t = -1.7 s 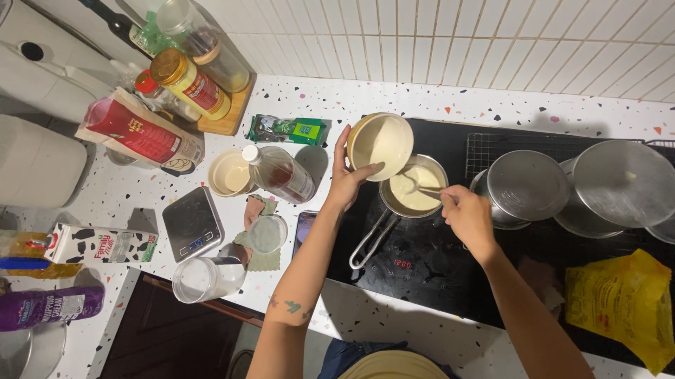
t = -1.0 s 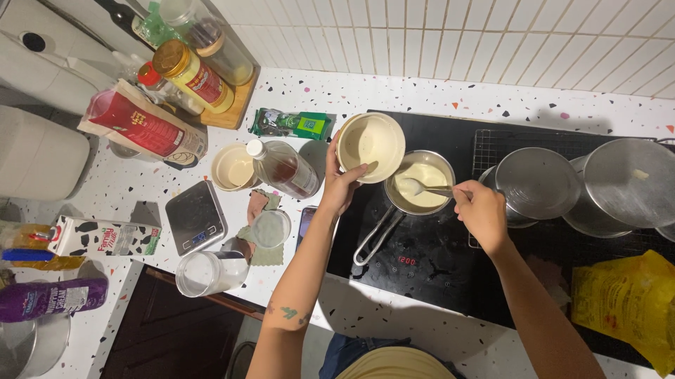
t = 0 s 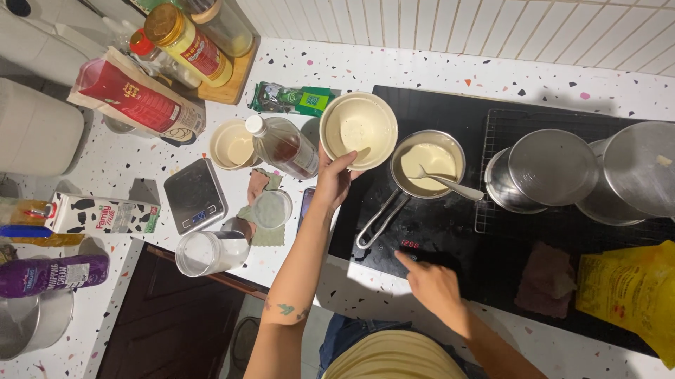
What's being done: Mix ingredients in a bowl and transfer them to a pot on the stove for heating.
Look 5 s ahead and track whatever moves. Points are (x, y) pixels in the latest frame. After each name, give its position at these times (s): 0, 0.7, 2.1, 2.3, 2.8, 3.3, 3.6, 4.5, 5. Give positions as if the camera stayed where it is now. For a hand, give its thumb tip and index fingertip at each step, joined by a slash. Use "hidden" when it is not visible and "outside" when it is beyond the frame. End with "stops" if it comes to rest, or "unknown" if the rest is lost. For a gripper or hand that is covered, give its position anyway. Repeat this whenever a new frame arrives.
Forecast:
tan bowl with cream interior: (359, 131) (355, 139) (377, 143) (382, 143) (384, 141) (410, 145) (413, 137) (424, 128) (425, 128)
metal spoon: (443, 181) (443, 181) (455, 174) (440, 183) (444, 185) (454, 154) (460, 155) (469, 151) (466, 161)
left hand: (353, 155)/(337, 127) (350, 162)/(333, 133) (363, 156)/(344, 125) (368, 155)/(348, 122) (373, 153)/(351, 119) (390, 158)/(377, 120) (391, 158)/(380, 111) (387, 163)/(393, 103) (389, 161)/(396, 102)
right hand: (415, 268)/(405, 248) (420, 252)/(421, 233) (486, 173)/(480, 174) (478, 179)/(471, 180) (499, 186)/(487, 188) (518, 157)/(505, 159) (509, 175)/(504, 159) (509, 170)/(502, 164) (524, 182)/(512, 181)

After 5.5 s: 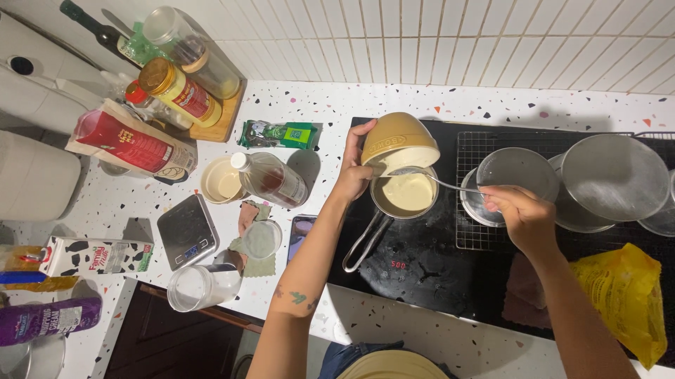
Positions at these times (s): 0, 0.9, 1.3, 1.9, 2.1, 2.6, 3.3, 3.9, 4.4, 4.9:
tan bowl with cream interior: (400, 144) (402, 144) (399, 142) (404, 144) (401, 145) (398, 146) (397, 141) (399, 142) (384, 141) (364, 145)
metal spoon: (440, 182) (441, 180) (444, 191) (443, 162) (440, 170) (440, 184) (441, 177) (444, 177) (423, 196) (425, 185)
left hand: (373, 175)/(373, 123) (372, 174)/(372, 122) (371, 172)/(372, 120) (383, 167)/(383, 121) (381, 166)/(379, 122) (380, 166)/(377, 125) (382, 164)/(376, 121) (381, 166)/(376, 123) (367, 167)/(355, 122) (348, 171)/(330, 129)
right hand: (499, 195)/(487, 188) (492, 194)/(481, 185) (497, 198)/(483, 192) (481, 177)/(470, 169) (486, 184)/(472, 174) (489, 196)/(476, 189) (485, 195)/(471, 183) (492, 196)/(477, 183) (452, 199)/(450, 193) (450, 189)/(449, 186)

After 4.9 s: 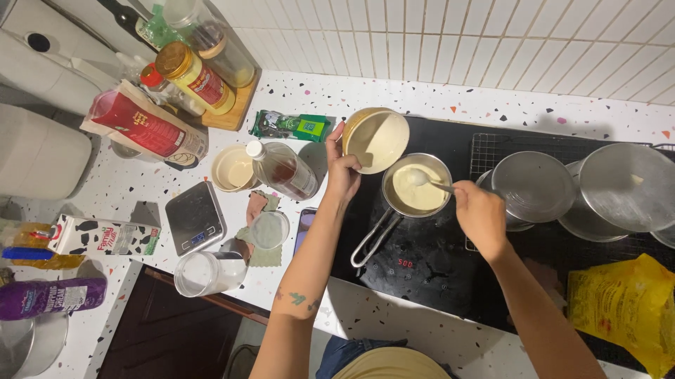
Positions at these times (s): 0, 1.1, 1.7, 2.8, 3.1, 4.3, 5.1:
tan bowl with cream interior: (376, 140) (371, 144) (370, 146) (367, 152) (391, 159) (366, 156) (365, 156)
metal spoon: (435, 183) (439, 193) (440, 195) (452, 187) (447, 161) (450, 197) (457, 173)
left hand: (358, 165)/(342, 123) (354, 169)/(341, 131) (357, 166)/(349, 134) (355, 163)/(337, 139) (368, 167)/(369, 150) (351, 168)/(340, 152) (348, 166)/(344, 156)
right hand: (460, 188)/(459, 185) (465, 198)/(463, 195) (472, 205)/(467, 200) (502, 195)/(493, 191) (498, 168)/(487, 165) (475, 200)/(469, 195) (504, 177)/(493, 175)

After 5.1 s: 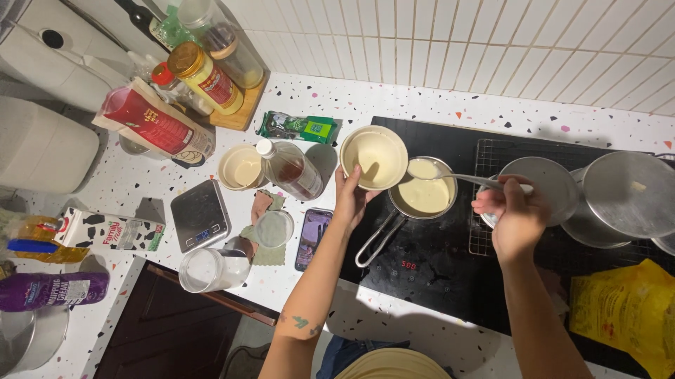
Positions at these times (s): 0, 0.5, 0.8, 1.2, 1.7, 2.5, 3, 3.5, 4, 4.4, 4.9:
tan bowl with cream interior: (374, 158) (378, 154) (404, 163) (429, 176) (438, 188) (443, 299) (441, 277) (433, 261) (442, 268) (445, 265) (436, 254)
metal spoon: (465, 177) (484, 170) (475, 162) (447, 161) (458, 194) (473, 304) (482, 295) (457, 280) (481, 277) (467, 283) (459, 269)
left hand: (358, 167)/(353, 158) (362, 162)/(359, 157) (381, 167)/(381, 166) (405, 174)/(408, 174) (414, 191)/(407, 168) (423, 295)/(416, 275) (413, 271)/(413, 252) (400, 257)/(401, 243) (413, 263)/(412, 246) (416, 260)/(415, 245) (404, 250)/(406, 239)
right hand: (513, 182)/(502, 180) (542, 176)/(529, 174) (531, 165)/(518, 163) (469, 157)/(467, 152) (500, 192)/(494, 187) (504, 321)/(500, 310) (529, 336)/(522, 322) (497, 319)/(490, 309) (521, 305)/(515, 296) (515, 303)/(511, 295) (504, 290)/(500, 287)

